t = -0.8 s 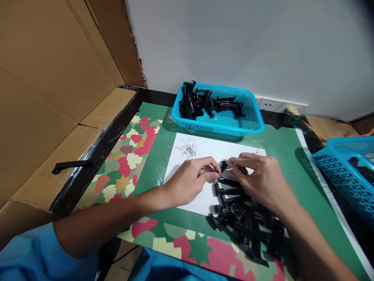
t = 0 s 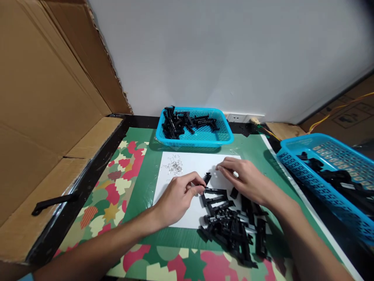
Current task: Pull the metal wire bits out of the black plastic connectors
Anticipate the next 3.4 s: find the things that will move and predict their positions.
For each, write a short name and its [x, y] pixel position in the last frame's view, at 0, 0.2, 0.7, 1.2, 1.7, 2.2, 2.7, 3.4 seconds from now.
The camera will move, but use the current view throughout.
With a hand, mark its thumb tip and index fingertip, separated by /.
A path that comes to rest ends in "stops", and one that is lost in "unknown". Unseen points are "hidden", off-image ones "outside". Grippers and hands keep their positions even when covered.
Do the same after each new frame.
black plastic connector: [206, 179] [207, 180] [207, 179] [206, 180] [202, 173] [210, 186] [207, 190] [207, 190]
thin metal pin: [217, 168] [217, 166] [220, 160] [218, 161] [228, 151] hidden hidden hidden
left hand: [204, 187]/[205, 189] [204, 187]/[205, 189] [204, 188]/[205, 189] [203, 187]/[201, 190] [199, 183]/[203, 177] [203, 193]/[208, 189] [193, 177]/[199, 176] [189, 172]/[196, 176]
right hand: [221, 169]/[219, 177] [220, 161]/[216, 166] [210, 164]/[211, 172] [209, 166]/[211, 173] [223, 154]/[219, 163] [199, 132]/[202, 130] [201, 126]/[206, 130] [196, 135]/[203, 134]

